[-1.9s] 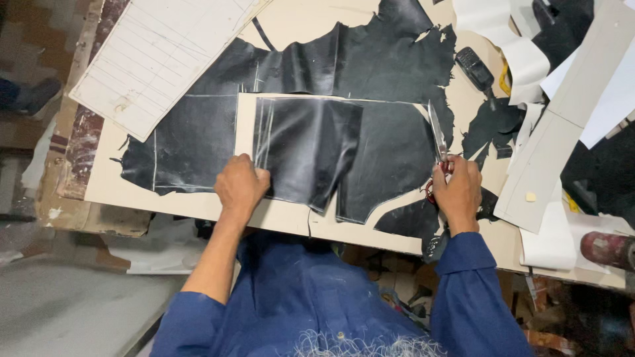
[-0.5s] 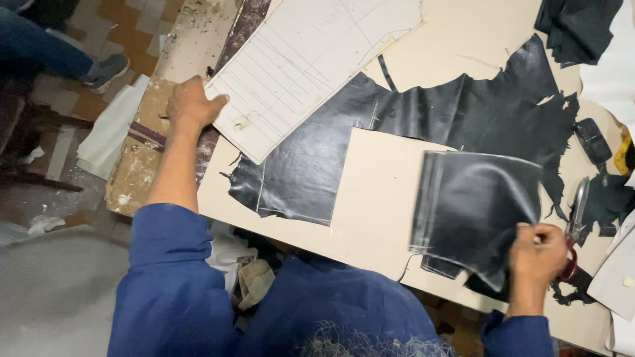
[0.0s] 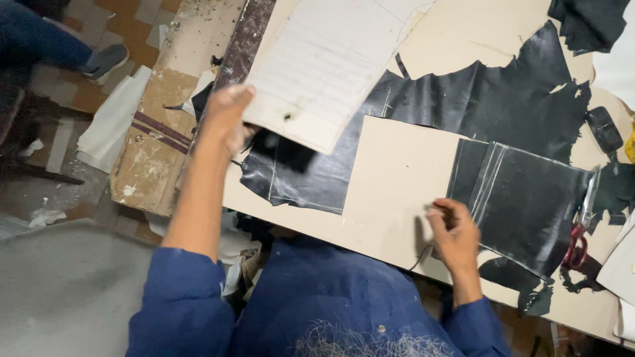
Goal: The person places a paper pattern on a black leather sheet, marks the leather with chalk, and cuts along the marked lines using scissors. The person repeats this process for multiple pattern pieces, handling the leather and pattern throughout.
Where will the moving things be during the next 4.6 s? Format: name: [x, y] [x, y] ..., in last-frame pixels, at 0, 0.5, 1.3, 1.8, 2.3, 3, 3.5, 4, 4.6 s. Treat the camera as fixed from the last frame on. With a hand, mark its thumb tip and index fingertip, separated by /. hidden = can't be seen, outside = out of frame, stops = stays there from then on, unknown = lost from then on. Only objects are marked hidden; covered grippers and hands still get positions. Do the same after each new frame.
large paper sleeve pattern: [332, 55] [308, 79] [314, 90] [303, 93] [318, 61] stops
small pale chalk piece: outside outside outside outside outside [516, 167] [335, 67] [309, 168] [220, 54]
left hand: [250, 89]/[257, 89] [257, 163]/[249, 157] [272, 172]/[263, 159] [270, 182]/[260, 171] [270, 185]/[273, 166] [328, 154]/[331, 122] [288, 152]/[313, 90] [293, 151]/[318, 89] [300, 164]/[296, 132]
right hand: [431, 211]/[437, 199] [334, 184]/[340, 165] [343, 198]/[348, 173] [341, 205]/[347, 176] [569, 241]/[570, 235] [509, 175]/[516, 168] [339, 70]/[345, 67] [311, 172]/[317, 170] [230, 60]/[233, 59]

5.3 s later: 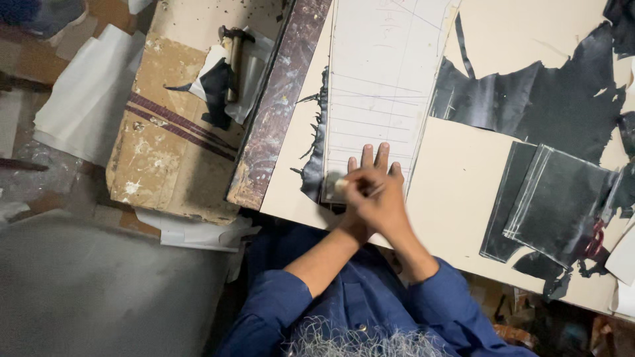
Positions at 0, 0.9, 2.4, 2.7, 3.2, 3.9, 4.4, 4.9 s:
large paper sleeve pattern: [385, 64] [362, 76] [401, 42] stops
squarish black leather piece: [561, 203] [561, 203] [561, 203] [561, 203] [528, 195] [533, 124] [408, 158] [475, 169]
small pale chalk piece: [341, 184] [404, 189] [448, 210] hidden hidden hidden hidden hidden
left hand: [400, 199]/[398, 159] [340, 164]/[335, 125] [338, 187]/[337, 125] [351, 182]/[336, 145] [361, 192]/[325, 157] [389, 162]/[380, 152] [389, 166]/[364, 158] [470, 160]/[473, 139]
right hand: [347, 181]/[352, 175] [404, 192]/[408, 188] [449, 214]/[450, 208] [514, 229]/[512, 227] [501, 202]/[512, 193] [500, 179]/[490, 168] [455, 161]/[465, 159] [544, 213]/[552, 229]

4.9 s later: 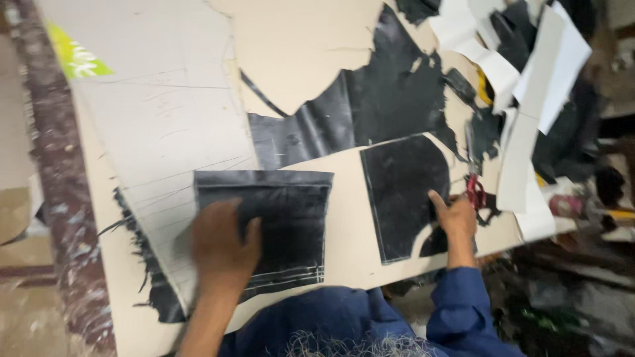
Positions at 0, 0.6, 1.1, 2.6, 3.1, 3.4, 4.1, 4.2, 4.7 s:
squarish black leather piece: [268, 230] [207, 220] [207, 220] [207, 220] [249, 210] [238, 222] [164, 146] [164, 143] [161, 151]
rounded black leather piece: [405, 193] [329, 156] [46, 0] [27, 15] [52, 31] stops
left hand: [262, 222]/[247, 204] [261, 180]/[260, 165] outside outside [203, 234]/[172, 240] [188, 238]/[170, 239] [66, 175]/[20, 162] [57, 173]/[21, 169] [56, 173]/[21, 178]
right hand: [430, 193]/[449, 202] [378, 143]/[382, 128] outside outside [296, 163]/[308, 145] [285, 165]/[295, 157] [206, 44]/[205, 35] [211, 39]/[212, 30] [208, 38]/[211, 29]

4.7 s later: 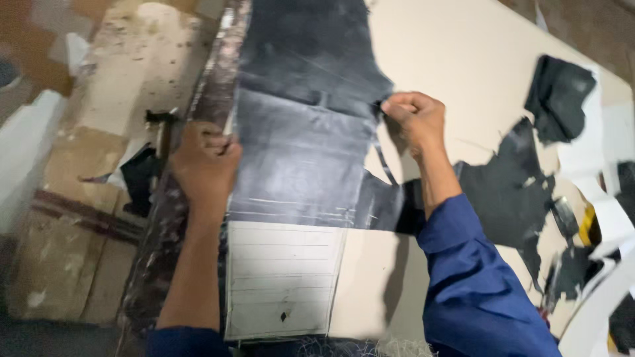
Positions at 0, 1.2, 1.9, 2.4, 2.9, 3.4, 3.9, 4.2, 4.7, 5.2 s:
squarish black leather piece: [300, 159] [305, 158] [322, 168] stops
small pale chalk piece: hidden hidden [429, 188] [381, 258] [372, 249] [371, 254] [369, 250] [368, 248] [254, 224] [237, 223]
left hand: [237, 136]/[218, 127] [235, 137]/[213, 133] [252, 203]/[248, 191] [340, 275]/[342, 249] [343, 272]/[345, 246] [343, 276]/[344, 249] [344, 275]/[344, 247] [341, 274]/[336, 245] [338, 273]/[328, 239] [339, 271]/[332, 241]
right hand: [388, 107]/[395, 103] [383, 110]/[393, 106] [426, 200]/[426, 179] [384, 261]/[383, 253] [375, 253]/[375, 246] [372, 257]/[373, 251] [377, 256]/[375, 249] [368, 251]/[368, 241] [258, 226]/[255, 215] [243, 225]/[240, 217]

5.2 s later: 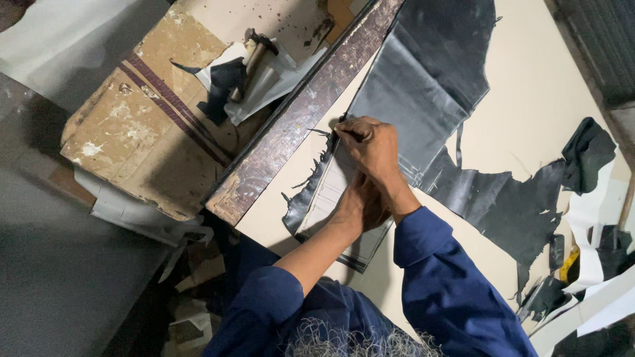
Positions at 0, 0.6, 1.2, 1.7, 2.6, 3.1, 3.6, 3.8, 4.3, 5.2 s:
squarish black leather piece: [405, 107] [422, 113] [467, 88] [555, 152] [569, 166] stops
small pale chalk piece: [335, 127] hidden hidden hidden [438, 179] [409, 158] [376, 134] [363, 126] [358, 126] hidden
left hand: [393, 201]/[396, 175] [391, 198]/[399, 176] [384, 201]/[391, 177] [381, 197]/[391, 174] [379, 197]/[389, 173] [380, 197]/[389, 174] [377, 202]/[381, 177] [377, 204]/[379, 179] [373, 205]/[379, 180] [363, 219]/[360, 192]
right hand: [340, 131]/[341, 122] [428, 167]/[435, 148] [516, 121]/[512, 120] [529, 198]/[538, 193] [441, 185]/[444, 179] [459, 196]/[456, 190] [381, 137]/[382, 130] [366, 131]/[366, 121] [361, 130]/[363, 122] outside

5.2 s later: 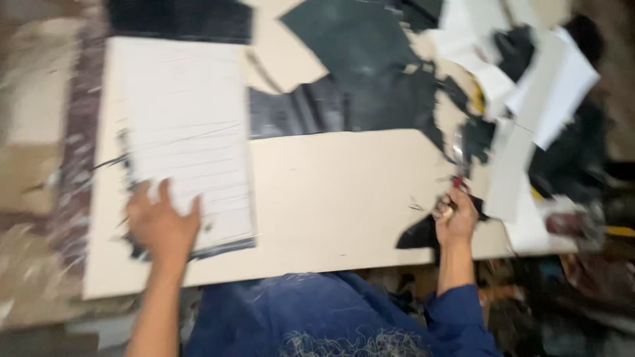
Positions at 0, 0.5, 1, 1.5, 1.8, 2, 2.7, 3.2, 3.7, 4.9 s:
large paper sleeve pattern: [187, 114] [187, 114] [187, 114] [101, 84] [94, 83] [85, 76] [211, 13] stops
rounded black leather piece: [179, 20] [179, 20] [179, 20] [179, 20] outside outside outside stops
long narrow paper pattern: [523, 124] [500, 115] [498, 143] [389, 167] [388, 165] [385, 166] [358, 194] [191, 101] [110, 99] [142, 105]
left hand: [193, 203]/[160, 188] [185, 211]/[121, 191] [171, 212]/[87, 199] [118, 189]/[14, 152] [109, 185]/[12, 146] [65, 154]/[19, 122] [312, 150]/[295, 128] [48, 120]/outside outside [36, 146]/outside
right hand: [447, 189]/[445, 187] [467, 191]/[498, 190] [510, 160]/[505, 153] [354, 189]/[340, 190] [355, 186]/[348, 191] [361, 187]/[357, 188] [334, 194]/[328, 193] [326, 135]/[334, 125] [251, 111]/[263, 104] [264, 110]/[281, 99]

